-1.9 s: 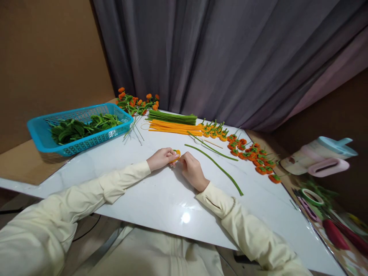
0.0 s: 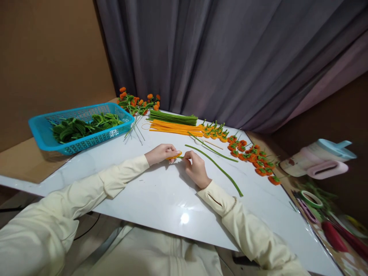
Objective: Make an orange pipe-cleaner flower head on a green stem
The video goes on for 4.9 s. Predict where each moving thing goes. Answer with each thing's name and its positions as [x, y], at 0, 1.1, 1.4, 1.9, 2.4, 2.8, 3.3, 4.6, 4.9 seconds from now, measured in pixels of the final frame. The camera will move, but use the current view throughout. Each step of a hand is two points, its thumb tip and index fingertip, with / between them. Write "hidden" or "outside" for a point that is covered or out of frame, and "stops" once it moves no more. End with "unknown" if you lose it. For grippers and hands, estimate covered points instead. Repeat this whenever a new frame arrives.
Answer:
orange pipe-cleaner flower head on green stem: [177, 156] [175, 152] [175, 156] [184, 150] [181, 161] [183, 162] [173, 160] stops
left hand: [184, 153]/[177, 156] [180, 148]/[177, 150] [182, 152]/[181, 155] [178, 151]/[175, 154] [177, 153]/[174, 158] [177, 156]/[175, 160] [180, 151]/[181, 157] [179, 155]/[180, 156] [179, 154]/[180, 156]
right hand: [189, 161]/[185, 162] [187, 158]/[186, 158] [179, 159]/[179, 156] [190, 150]/[191, 152] [182, 153]/[181, 153] [183, 152]/[183, 153] [179, 159]/[175, 156] [188, 153]/[189, 152] [189, 153]/[189, 151]

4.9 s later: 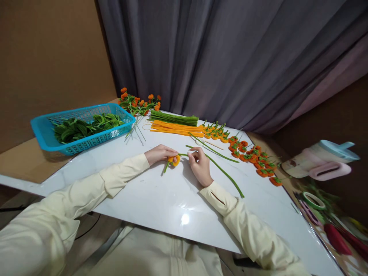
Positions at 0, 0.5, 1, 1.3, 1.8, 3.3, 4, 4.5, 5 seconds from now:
left hand: [179, 155]/[180, 156] [178, 158]/[179, 161] [178, 156]/[179, 158] [179, 159]/[179, 161] [180, 155]/[179, 156] [179, 159]/[178, 163] [177, 160]/[180, 157] [178, 158]/[178, 156] [178, 157]/[178, 161]
right hand: [190, 153]/[190, 152] [182, 160]/[181, 153] [181, 160]/[182, 153] [181, 161]/[184, 153] [187, 155]/[189, 151] [189, 156]/[189, 152] [182, 159]/[180, 157] [183, 156]/[183, 155] [186, 154]/[187, 154]

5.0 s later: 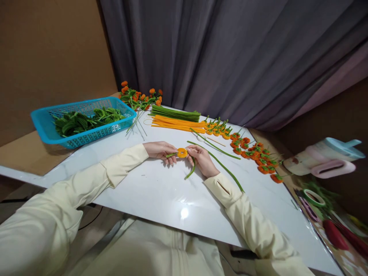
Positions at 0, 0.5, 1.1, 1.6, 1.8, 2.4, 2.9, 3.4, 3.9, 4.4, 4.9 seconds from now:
orange pipe-cleaner flower head on green stem: [182, 153] [182, 154] [180, 157] [179, 159] [178, 162] [177, 160] [176, 157] [178, 158] [179, 155] stops
left hand: [179, 152]/[179, 156] [176, 156]/[180, 154] [179, 159]/[182, 158] [183, 154]/[183, 159] [183, 160]/[183, 164] [182, 158]/[182, 156] [183, 153]/[179, 154] [183, 153]/[180, 154] [179, 151]/[183, 154] stops
right hand: [187, 149]/[188, 149] [189, 150]/[189, 148] [186, 151]/[187, 149] [184, 152]/[185, 150] [182, 153]/[184, 151] [184, 153]/[186, 152] [184, 157]/[180, 155] [186, 156]/[182, 157] stops

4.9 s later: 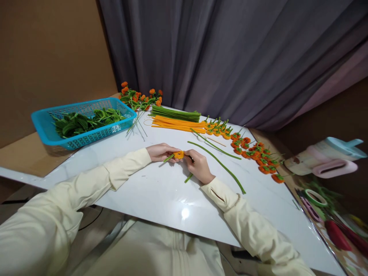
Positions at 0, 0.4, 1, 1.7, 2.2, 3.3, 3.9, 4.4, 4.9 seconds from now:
left hand: [181, 151]/[183, 155] [180, 151]/[183, 156] [180, 149]/[183, 154] [180, 157]/[185, 153] [178, 155]/[184, 147] [183, 149]/[182, 150] [180, 143]/[183, 144] [186, 147]/[187, 150] [183, 150]/[185, 146]
right hand: [188, 156]/[183, 157] [187, 157]/[182, 157] [189, 157]/[183, 157] [182, 159]/[180, 155] [183, 157]/[183, 155] [184, 155]/[189, 152] [183, 156]/[184, 152] stops

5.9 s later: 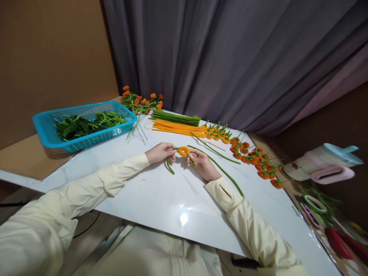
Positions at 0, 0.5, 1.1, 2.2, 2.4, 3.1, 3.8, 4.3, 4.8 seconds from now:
orange pipe-cleaner flower head on green stem: [183, 152] [183, 155] [183, 157] [175, 160] [174, 160] [175, 158] [175, 158] [175, 159] [178, 155]
right hand: [190, 155]/[188, 152] [186, 155]/[184, 150] [185, 157]/[182, 154] [182, 160]/[183, 160] [182, 160]/[184, 163] [178, 162]/[178, 157] [180, 162]/[177, 157] [181, 162]/[177, 160] [184, 160]/[180, 158]

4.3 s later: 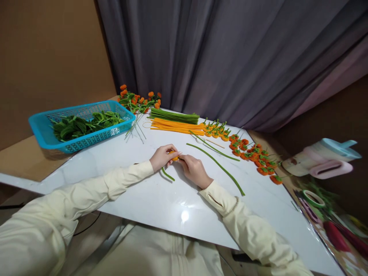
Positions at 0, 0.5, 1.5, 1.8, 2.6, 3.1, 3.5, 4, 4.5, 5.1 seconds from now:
left hand: [184, 153]/[177, 155] [180, 150]/[179, 149] [182, 151]/[183, 153] [178, 147]/[180, 149] [180, 147]/[181, 152] [183, 155]/[183, 154] [183, 154]/[181, 154] [183, 154]/[181, 153] [181, 151]/[179, 150] [183, 154]/[180, 153]
right hand: [180, 160]/[177, 159] [184, 158]/[180, 156] [188, 162]/[183, 164] [188, 160]/[184, 161] [187, 160]/[183, 163] [186, 163]/[181, 165] [185, 160]/[179, 160] [184, 160]/[179, 159] [184, 156]/[182, 158] [184, 160]/[182, 162]

